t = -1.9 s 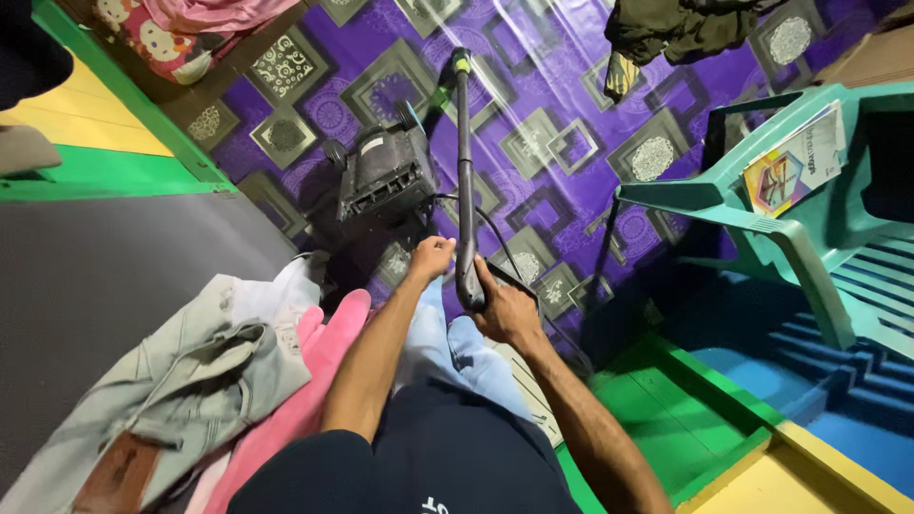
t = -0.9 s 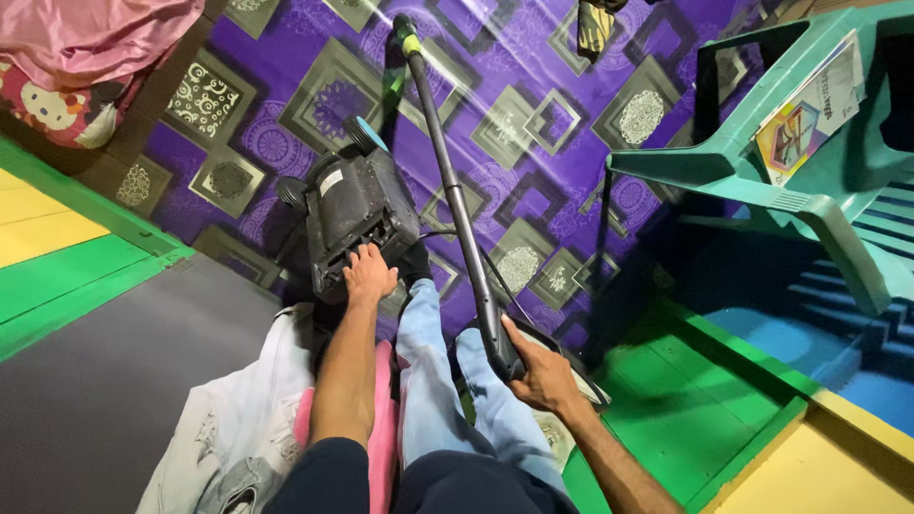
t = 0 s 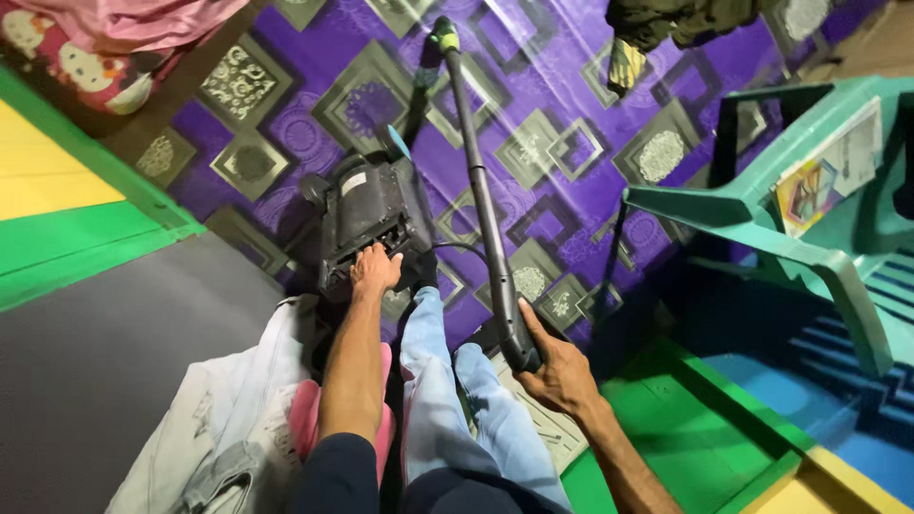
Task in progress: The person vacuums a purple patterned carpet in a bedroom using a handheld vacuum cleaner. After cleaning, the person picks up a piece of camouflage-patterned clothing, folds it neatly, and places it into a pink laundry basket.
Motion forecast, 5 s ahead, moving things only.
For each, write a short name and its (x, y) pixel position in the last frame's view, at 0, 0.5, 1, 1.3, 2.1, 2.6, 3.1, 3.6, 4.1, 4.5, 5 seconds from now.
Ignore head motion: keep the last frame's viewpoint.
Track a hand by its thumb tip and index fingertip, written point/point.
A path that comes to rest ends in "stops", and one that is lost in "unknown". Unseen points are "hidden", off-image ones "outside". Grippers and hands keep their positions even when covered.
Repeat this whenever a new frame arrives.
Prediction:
black vacuum wand with green tip: (480, 178) (470, 159) (421, 183) (428, 184) (453, 158) (468, 172) (439, 147) (368, 91) (353, 83) (406, 109) (465, 125)
black wheeled vacuum cleaner body: (371, 217) (364, 252) (377, 257) (381, 254) (391, 270) stops
left hand: (401, 257)/(380, 249) (395, 282)/(374, 277) (413, 289)/(392, 286) (416, 291)/(394, 285) (482, 161)/(471, 167) (515, 192)/(487, 197) (485, 170)/(459, 175) (425, 132)/(406, 139) (413, 130)/(396, 137) (454, 152)/(436, 155) (525, 175)/(481, 179)
right hand: (520, 376)/(525, 299) (545, 349)/(538, 271) (534, 350)/(508, 279) (540, 335)/(512, 261) (571, 255)/(530, 199) (592, 266)/(548, 216) (566, 235)/(516, 187) (492, 188)/(442, 137) (478, 185)/(426, 132) (525, 231)/(477, 167) (583, 259)/(550, 190)

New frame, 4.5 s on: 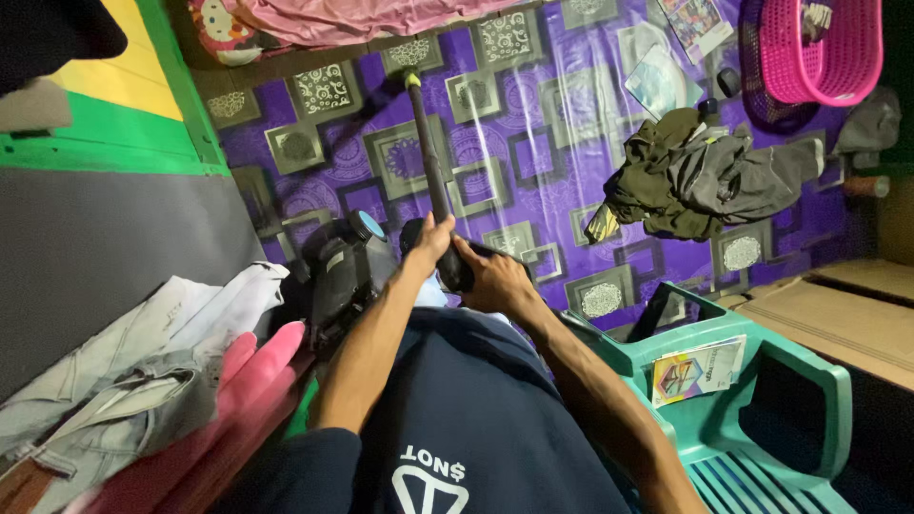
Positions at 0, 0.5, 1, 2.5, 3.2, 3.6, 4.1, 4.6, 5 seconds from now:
black vacuum wand with green tip: (433, 167) (467, 202) (457, 138) (479, 221) (491, 309) (470, 341) (454, 285) (453, 258) (463, 289)
left hand: (451, 216)/(437, 211) (492, 262)/(460, 247) (473, 197)/(448, 188) (496, 266)/(481, 267) (523, 367)/(499, 359) (497, 406)/(474, 394) (470, 333)/(459, 327) (457, 322)/(451, 317) (469, 330)/(468, 330)
right hand: (467, 299)/(458, 234) (496, 341)/(498, 279) (472, 263)/(474, 204) (510, 355)/(508, 290) (528, 465)/(528, 396) (493, 511)/(498, 443) (463, 435)/(471, 371) (466, 394)/(468, 337) (472, 435)/(477, 372)

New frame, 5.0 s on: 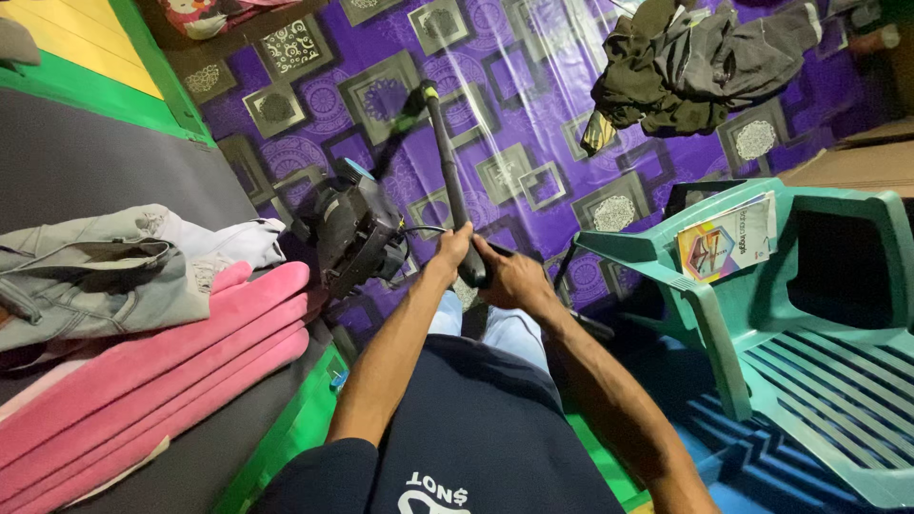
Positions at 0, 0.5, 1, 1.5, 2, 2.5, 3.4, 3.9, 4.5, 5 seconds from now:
black vacuum wand with green tip: (450, 171) (480, 243) (476, 219) (463, 146) (468, 168) (493, 247) (527, 283) (523, 249) (517, 236) (512, 184)
left hand: (468, 223)/(469, 230) (515, 312)/(501, 321) (500, 278)/(496, 291) (469, 219)/(474, 229) (476, 229)/(479, 240) (516, 304)/(505, 318) (540, 342)/(526, 357) (525, 296)/(516, 312) (518, 300)/(507, 311) (508, 253)/(500, 268)
right hand: (485, 292)/(477, 232) (520, 388)/(516, 322) (506, 355)/(502, 290) (489, 266)/(484, 207) (501, 287)/(495, 229) (534, 382)/(526, 320) (545, 429)/(554, 364) (528, 382)/(539, 319) (516, 378)/(531, 312) (502, 318)/(520, 259)

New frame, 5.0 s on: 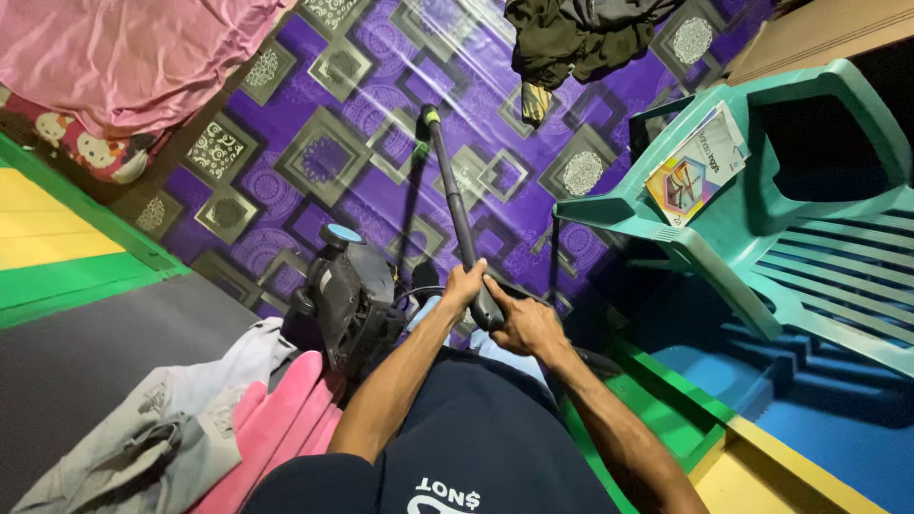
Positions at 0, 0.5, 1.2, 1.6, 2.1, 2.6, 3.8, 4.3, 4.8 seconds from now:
black vacuum wand with green tip: (454, 201) (442, 166) (478, 246) (500, 268) (501, 205) (510, 157) (518, 251) (521, 229) (521, 196)
left hand: (483, 260)/(483, 274) (461, 219)/(460, 235) (508, 300)/(501, 310) (522, 335)/(515, 340) (503, 275)/(501, 285) (502, 238)/(502, 252) (522, 311)/(512, 318) (528, 280)/(519, 291) (516, 253)/(506, 266)
right hand: (496, 335)/(489, 273) (475, 290)/(468, 231) (517, 379)/(510, 312) (525, 416)/(528, 348) (509, 338)/(512, 282) (506, 272)/(514, 217) (531, 398)/(538, 331) (537, 364)/(544, 302) (526, 324)/(533, 266)

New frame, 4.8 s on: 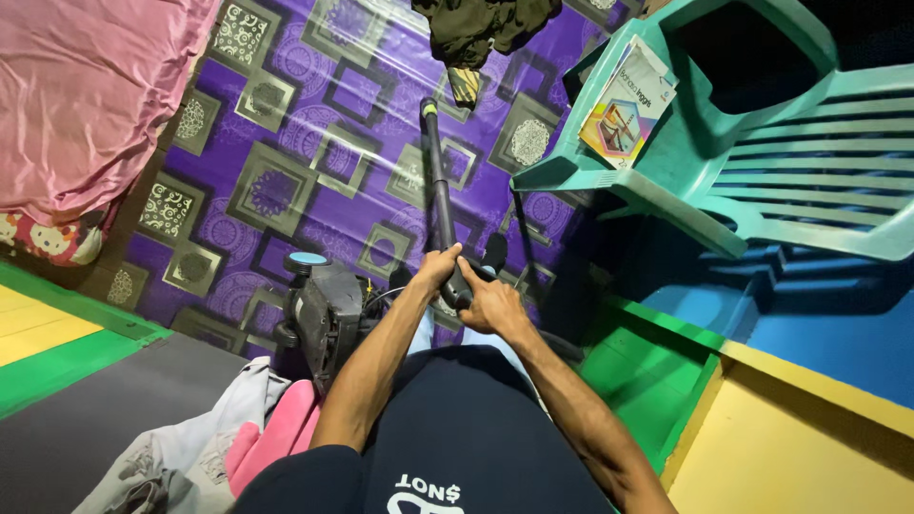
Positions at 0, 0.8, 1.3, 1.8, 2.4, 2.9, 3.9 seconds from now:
black vacuum wand with green tip: (440, 188) (486, 245) (488, 188) (502, 144) (477, 207) (444, 260) (379, 188)
left hand: (459, 244)/(456, 258) (502, 310)/(492, 320) (487, 248)/(487, 265) (483, 227)/(486, 238) (486, 262)/(487, 282) (480, 306)/(468, 312) (414, 239)/(421, 257)
right hand: (467, 315)/(462, 256) (505, 387)/(507, 318) (485, 316)/(494, 258) (507, 266)/(511, 208) (489, 339)/(493, 275) (483, 406)/(474, 335) (428, 305)/(412, 246)

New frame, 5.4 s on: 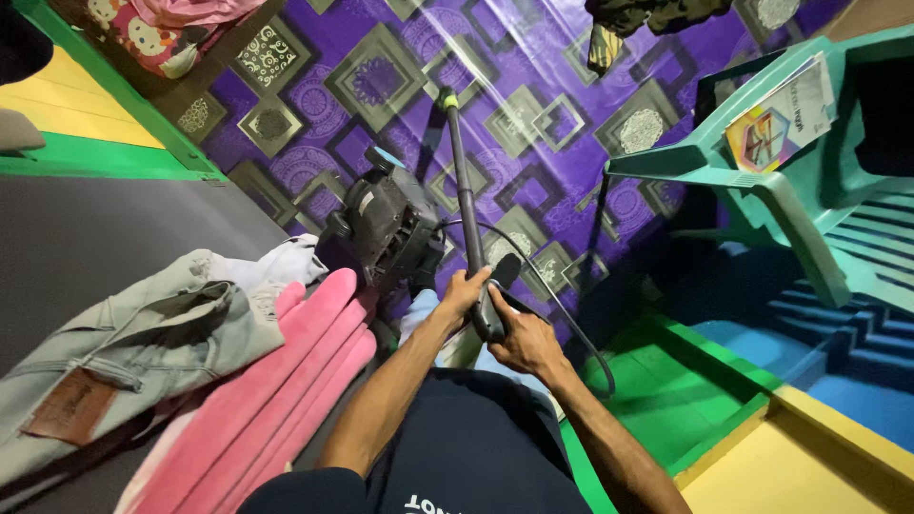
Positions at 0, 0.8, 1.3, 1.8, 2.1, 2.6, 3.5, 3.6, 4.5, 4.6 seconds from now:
black vacuum wand with green tip: (467, 200) (425, 156) (417, 153) (425, 162) (428, 160) (438, 159) stops
left hand: (489, 268)/(482, 279) (429, 263)/(408, 260) (413, 252)/(389, 245) (426, 271)/(400, 258) (430, 274)/(404, 259) (489, 247)/(469, 232) (596, 193)/(579, 174) (602, 183)/(584, 162) (675, 140)/(653, 127) (685, 139)/(664, 127)
right hand: (493, 345)/(494, 283) (428, 299)/(434, 253) (443, 295)/(451, 261) (456, 300)/(464, 270) (483, 300)/(492, 271) (549, 278)/(559, 248) (643, 224)/(664, 197) (650, 215)/(671, 189) (717, 168)/(732, 143) (727, 166)/(742, 143)

